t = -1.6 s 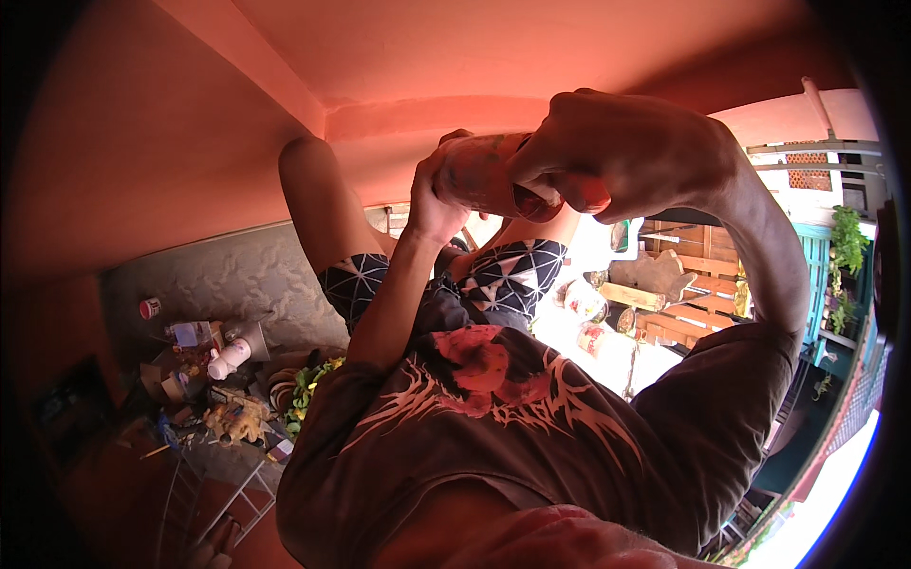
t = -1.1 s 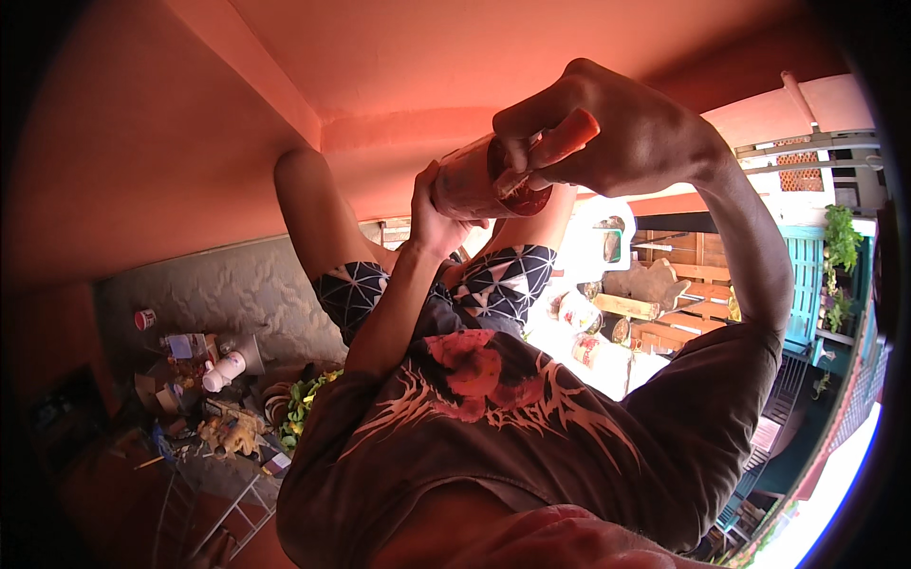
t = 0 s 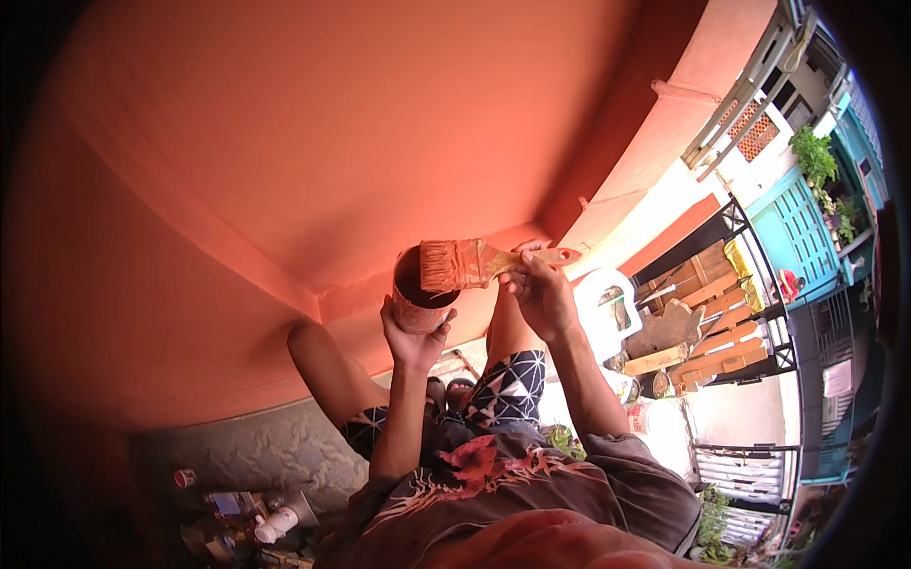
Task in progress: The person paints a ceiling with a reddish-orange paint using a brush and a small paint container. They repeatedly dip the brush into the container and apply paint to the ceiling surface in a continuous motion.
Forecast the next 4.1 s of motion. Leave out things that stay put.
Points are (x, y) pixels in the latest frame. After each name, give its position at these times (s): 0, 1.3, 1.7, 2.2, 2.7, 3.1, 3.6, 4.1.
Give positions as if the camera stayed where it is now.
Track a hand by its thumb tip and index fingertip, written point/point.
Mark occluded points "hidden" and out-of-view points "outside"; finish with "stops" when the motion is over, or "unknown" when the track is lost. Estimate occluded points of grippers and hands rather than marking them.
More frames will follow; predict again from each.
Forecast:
small paint container: (421, 293) (437, 261) (426, 261) (423, 268) (438, 274) (425, 278) (428, 283) (419, 285)
wooden-handled paintbrush: (487, 262) (641, 93) outside outside (610, 121) (591, 152) (571, 183) (625, 88)
left hand: (383, 296)/(428, 279) (406, 264)/(451, 256) (397, 267)/(441, 257) (395, 273)/(438, 263) (408, 276)/(454, 269) (401, 283)/(445, 273) (401, 284)/(445, 277) (395, 285)/(439, 278)
right hand: (529, 250)/(522, 250) (653, 134)/(652, 102) outside (647, 43)/(644, 6) (611, 126)/(607, 122) outside (579, 205)/(571, 180) (646, 111)/(632, 92)

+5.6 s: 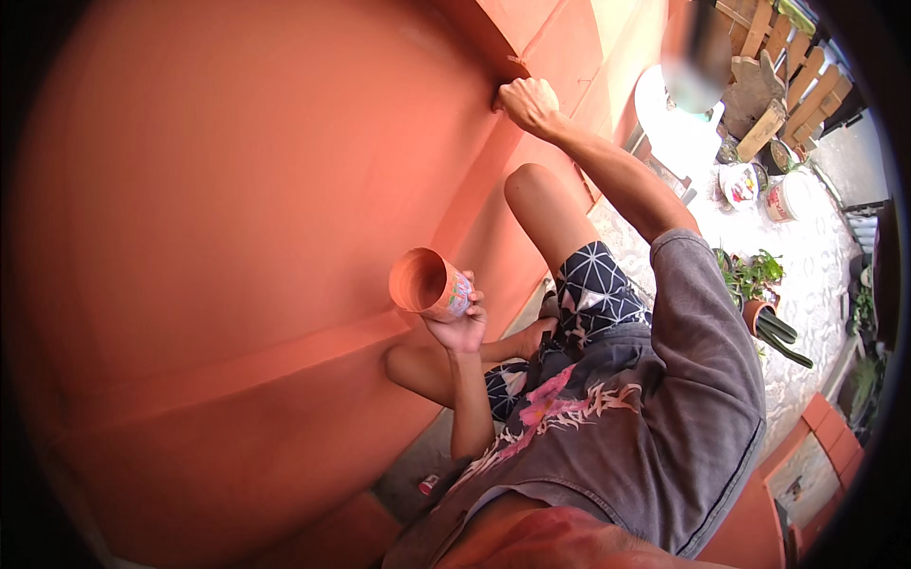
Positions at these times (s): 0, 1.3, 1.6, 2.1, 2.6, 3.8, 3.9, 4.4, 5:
small paint container: (431, 284) (432, 288) (431, 299) (441, 289) (433, 293) (436, 304) (433, 304) (434, 298) (444, 294)
wooden-handled paintbrush: (503, 97) (521, 105) (504, 106) (508, 105) (444, 43) outside outside outside outside
left hand: (418, 297)/(450, 269) (420, 303)/(450, 274) (420, 311)/(448, 282) (427, 304)/(456, 275) (420, 308)/(450, 277) (422, 321)/(451, 286) (421, 323)/(449, 289) (424, 317)/(445, 285) (431, 313)/(454, 280)
right hand: (513, 102)/(511, 108) (534, 113)/(533, 113) (516, 108)/(519, 112) (517, 110)/(507, 111) (456, 42)/(456, 44) outside outside unknown

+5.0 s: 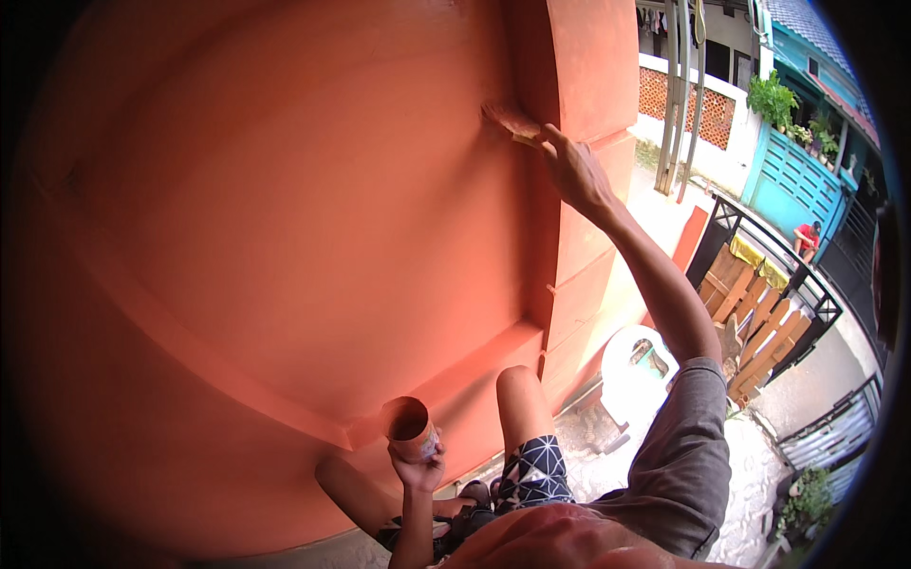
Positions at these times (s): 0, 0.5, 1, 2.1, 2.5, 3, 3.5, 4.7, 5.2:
small paint container: (410, 430) (409, 431) (408, 436) (435, 437) (416, 442) (422, 452) (412, 455) (425, 450) (424, 440)
wooden-handled paintbrush: (524, 129) (533, 264) (533, 341) (503, 328) (424, 415) (403, 455) hidden hidden (410, 436)
left hand: (389, 439)/(423, 422) (390, 442)/(423, 424) (390, 446)/(419, 427) (399, 447)/(429, 429) (380, 456)/(402, 435) (385, 461)/(404, 434) (388, 456)/(402, 440) (395, 452)/(417, 434) (391, 451)/(414, 435)
right hand: (539, 139)/(540, 135) (552, 54)/(537, 49) (538, 344)/(540, 341) (529, 348)/(523, 332) (459, 400)/(440, 397) (421, 445)/(421, 446) (425, 452)/(431, 451) (420, 439)/(416, 433) (434, 424)/(433, 424)

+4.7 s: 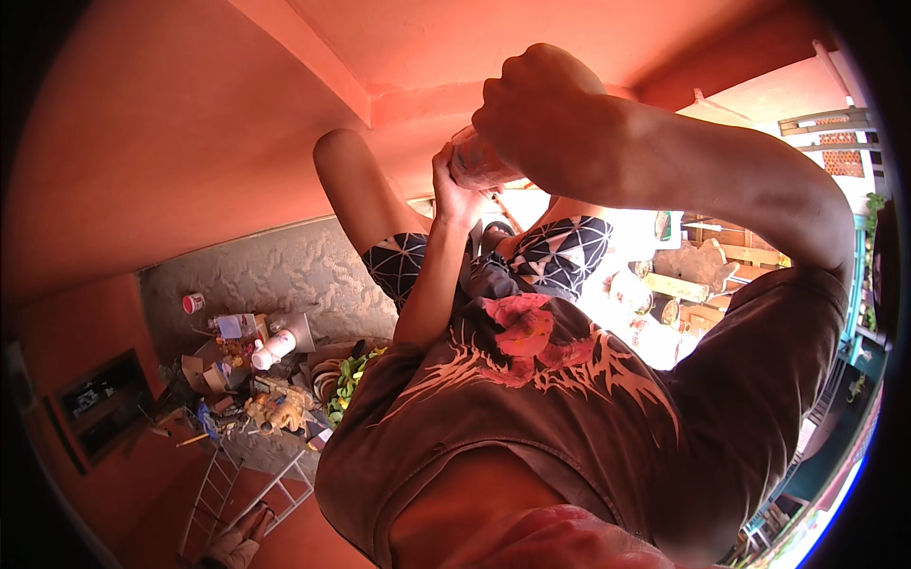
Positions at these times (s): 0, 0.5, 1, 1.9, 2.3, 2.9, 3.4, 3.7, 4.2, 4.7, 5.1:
small paint container: (478, 159) (485, 146) (509, 165) (371, 134) (341, 158) (330, 173) (313, 200) (311, 203) (316, 193) (328, 189) (332, 186)
wooden-handled paintbrush: hidden (510, 135) (474, 55) outside hidden outside (377, 84) (354, 64) (350, 56) (347, 46) outside
left hand: (438, 145)/(478, 134) (433, 142)/(473, 133) (466, 147)/(504, 140) (325, 147)/(352, 124) (306, 182)/(328, 151) (300, 198)/(325, 164) (291, 221)/(318, 183) (293, 227)/(317, 188) (297, 214)/(320, 183) (305, 213)/(328, 183) (307, 210)/(331, 180)
right hand: (536, 148)/(533, 135) (557, 137)/(555, 136) (581, 173)/(587, 178) outside unknown

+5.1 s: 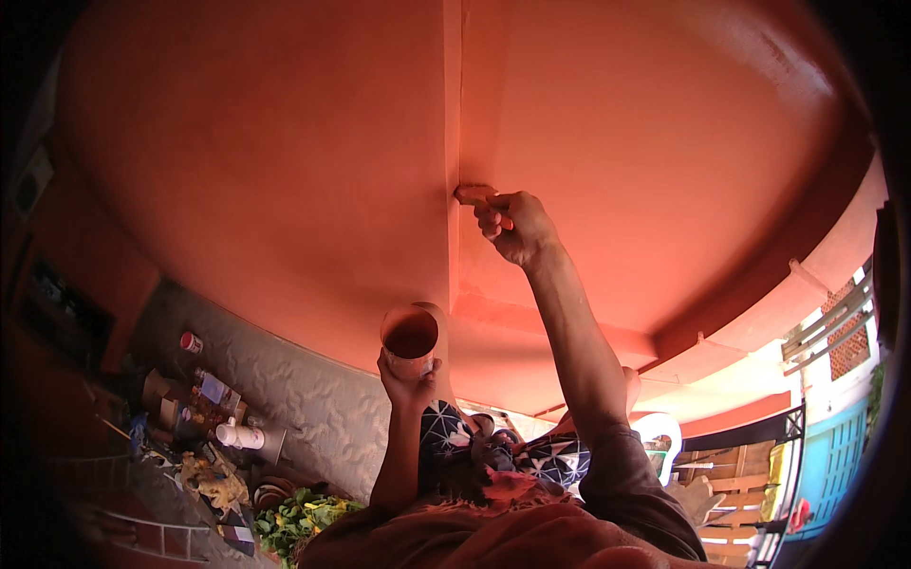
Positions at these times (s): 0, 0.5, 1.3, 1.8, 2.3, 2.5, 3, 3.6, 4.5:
small paint container: (410, 340) (414, 342) (414, 338) (397, 353) (387, 357) (385, 359) (383, 356) (385, 358) (371, 359)
wooden-handled paintbrush: (481, 199) (491, 115) outside (476, 263) (469, 308) (468, 285) (470, 291) (475, 263) (472, 287)
left hand: (383, 346)/(411, 335) (388, 347)/(417, 337) (384, 342)/(414, 329) (370, 360)/(402, 346) (360, 367)/(397, 349) (361, 368)/(397, 349) (360, 365)/(394, 348) (359, 371)/(395, 351) (351, 369)/(385, 352)
right hand: (492, 203)/(467, 196) outside outside (476, 281)/(468, 285) (466, 314)/(457, 313) (468, 295)/(458, 299) (467, 296)/(458, 300) (479, 276)/(469, 280) (470, 290)/(462, 285)

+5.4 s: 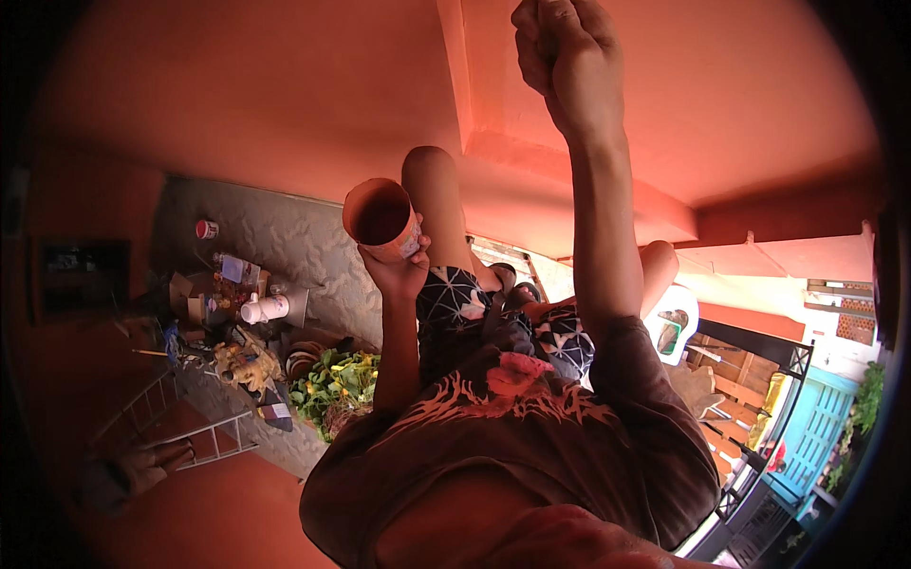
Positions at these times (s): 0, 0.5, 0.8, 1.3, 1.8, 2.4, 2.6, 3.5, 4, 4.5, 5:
small paint container: (382, 220) (379, 216) (416, 206) (515, 196) (529, 194) (533, 215) (535, 218) (521, 240) (527, 237) (542, 226) (557, 223)
wooden-handled paintbrush: (492, 149) (493, 162) (532, 161) (653, 196) (678, 220) (676, 224) (639, 224) (538, 248) (538, 251) (574, 239) (601, 236)
left hand: (359, 234)/(400, 206) (356, 229)/(398, 201) (392, 213)/(433, 198) (478, 190)/(520, 190) (490, 187)/(532, 188) (487, 199)/(533, 201) (489, 196)/(535, 195) (483, 203)/(519, 215) (496, 203)/(497, 247) (490, 200)/(540, 197) (507, 206)/(545, 207)
right hand: (536, 2)/(510, 12) (491, 173)/(483, 181) (542, 188)/(535, 184) (670, 242)/(631, 230) (651, 267)/(659, 236) (727, 252)/(741, 228) (683, 235)/(697, 218) (553, 266)/(544, 249) (557, 269)/(537, 246) (583, 246)/(584, 230) (600, 235)/(604, 212)

